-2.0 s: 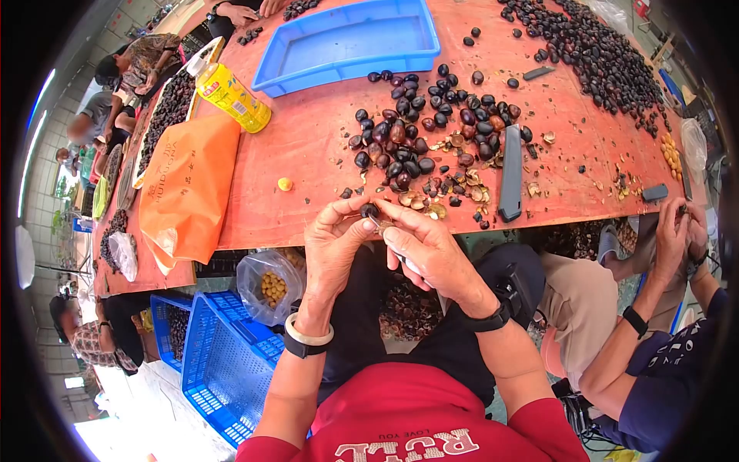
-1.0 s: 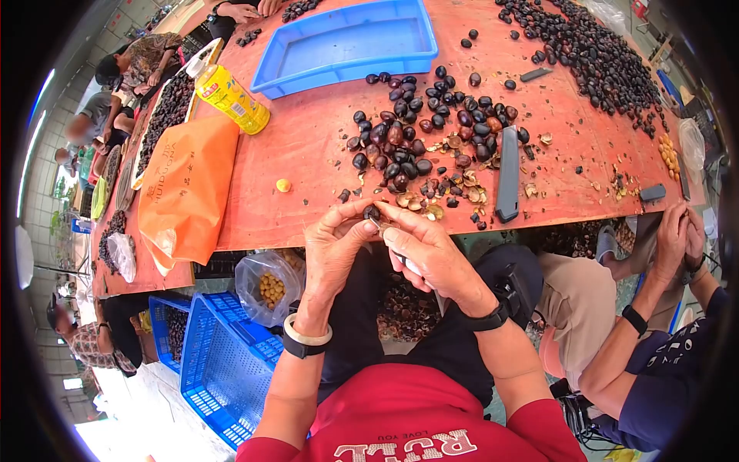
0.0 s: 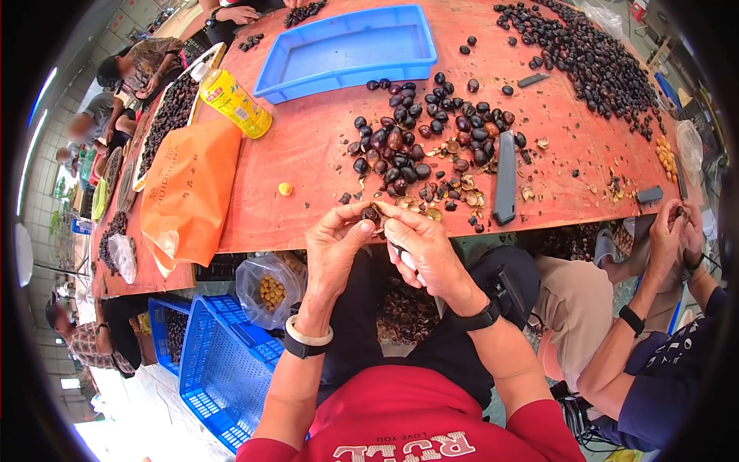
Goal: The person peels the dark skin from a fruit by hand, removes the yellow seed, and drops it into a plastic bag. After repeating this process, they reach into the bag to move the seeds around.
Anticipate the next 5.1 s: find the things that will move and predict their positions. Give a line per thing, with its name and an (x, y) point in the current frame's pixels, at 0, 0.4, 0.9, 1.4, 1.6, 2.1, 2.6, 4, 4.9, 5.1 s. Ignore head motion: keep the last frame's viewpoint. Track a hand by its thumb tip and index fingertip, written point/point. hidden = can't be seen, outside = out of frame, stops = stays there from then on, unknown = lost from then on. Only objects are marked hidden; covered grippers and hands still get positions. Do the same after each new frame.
dark-skinned fruit with yellow seed: (369, 215) (372, 217) (373, 215) (362, 212) (364, 209) (357, 207) (361, 210) (351, 208) stops
small white-handled peeling knife: (401, 252) (398, 251) (401, 246) (400, 247) (398, 250) (396, 248) (393, 252) (379, 248) (383, 241) (387, 245)
left hand: (369, 224)/(369, 205) (371, 227)/(370, 212) (371, 225)/(369, 207) (365, 226)/(356, 205) (361, 221)/(355, 203) (352, 214)/(351, 191) (363, 222)/(354, 202) (352, 213)/(349, 198) (345, 215)/(355, 196) (335, 211)/(350, 190)
right hand: (394, 222)/(378, 206) (392, 231)/(377, 210) (392, 222)/(375, 205) (398, 222)/(376, 208) (394, 223)/(373, 206) (394, 221)/(378, 204) (389, 228)/(371, 207) (371, 226)/(358, 204) (387, 222)/(361, 208) (397, 226)/(364, 205)

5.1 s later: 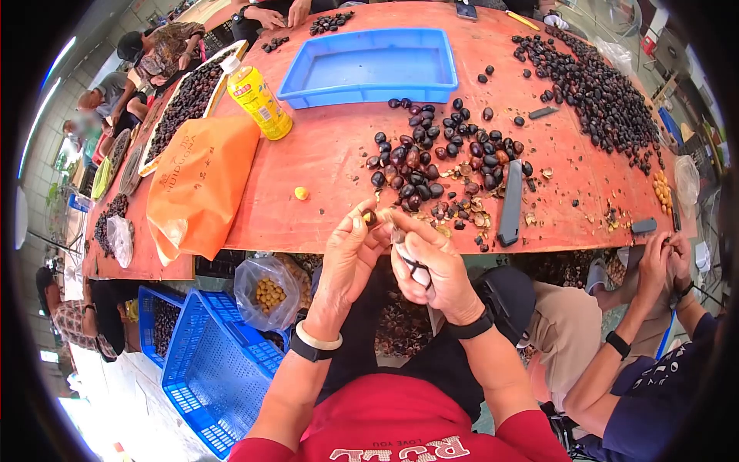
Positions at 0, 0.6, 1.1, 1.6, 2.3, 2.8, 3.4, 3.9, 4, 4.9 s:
dark-skinned fruit with yellow seed: (368, 217) (376, 216) (373, 219) (379, 222) (382, 222) (369, 217) (365, 216) (362, 222) (367, 225) (387, 226)
left hand: (355, 219)/(369, 201) (367, 221)/(373, 205) (364, 221)/(375, 204) (371, 227)/(381, 211) (382, 229)/(382, 214) (369, 224)/(372, 210) (361, 215)/(366, 198) (350, 227)/(364, 214) (356, 228)/(370, 215) (382, 234)/(383, 222)
right hand: (419, 237)/(388, 215) (393, 241)/(387, 209) (409, 227)/(392, 209) (399, 245)/(390, 216) (402, 239)/(389, 215) (388, 233)/(374, 213) (401, 219)/(383, 212) (403, 245)/(389, 215) (400, 249)/(386, 219) (407, 243)/(394, 220)

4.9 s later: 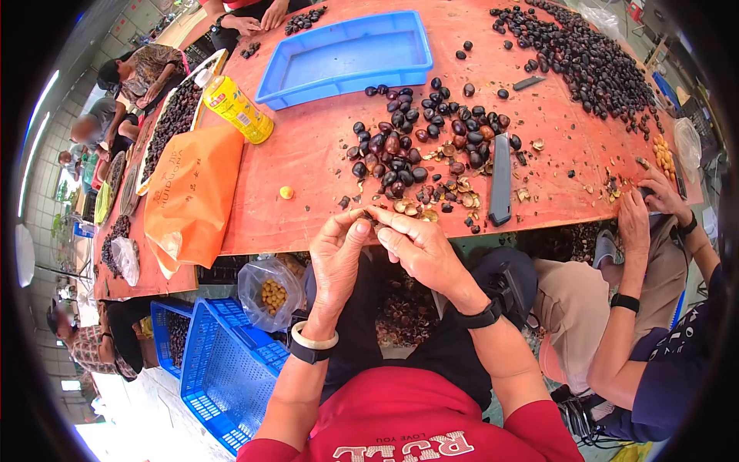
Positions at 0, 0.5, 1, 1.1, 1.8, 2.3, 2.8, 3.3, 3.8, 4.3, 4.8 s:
dark-skinned fruit with yellow seed: (366, 217) (351, 209) (350, 213) (354, 209) (357, 211) (350, 209) (342, 202) (343, 206) hidden hidden hidden
small white-handled peeling knife: (390, 245) (376, 242) (375, 245) (380, 242) (388, 249) (378, 250) (364, 245) (373, 242) (400, 255) (342, 318) (367, 319)
left hand: (362, 225)/(363, 213) (344, 215)/(354, 204) (337, 215)/(354, 199) (341, 213)/(356, 197) (349, 215)/(358, 199) (345, 213)/(351, 200) (335, 205)/(347, 198) (337, 206)/(346, 189) (331, 228)/(349, 222) (291, 302)/(307, 283) (291, 331)/(302, 313)
right hand: (386, 233)/(372, 210) (372, 215)/(355, 202) (375, 218)/(351, 209) (381, 213)/(361, 202) (381, 223)/(367, 204) (370, 224)/(357, 204) (356, 217)/(344, 200) (366, 208)/(351, 203) (397, 236)/(374, 220) (336, 301)/(319, 297) (354, 295)/(341, 304)

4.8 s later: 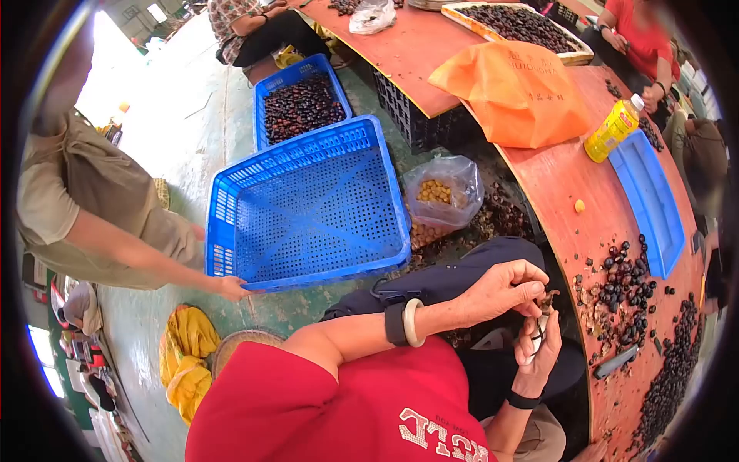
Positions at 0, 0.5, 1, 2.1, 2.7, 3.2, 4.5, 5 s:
small white-handled peeling knife: (538, 330) (539, 322) (534, 305) (542, 303) (546, 298) (545, 297) (545, 294) (545, 290)
clear plastic bag of yellow seeds: (440, 196) (440, 196) (440, 196) (440, 196) (450, 192) (438, 187) (469, 180) (469, 176)
left hand: (539, 285)/(544, 283) (487, 237)/(496, 239) (422, 205)/(423, 207) (407, 203)/(392, 210) (438, 178)/(423, 168) (444, 200)/(443, 192) (471, 149)/(477, 145) (458, 189)/(450, 165)
right hand: (557, 313)/(541, 303) (555, 312)/(540, 296) (543, 299)/(532, 282) (557, 294)/(541, 280) (556, 299)/(541, 281) (556, 297)/(540, 279) (556, 295)/(539, 277) (557, 291)/(540, 274)

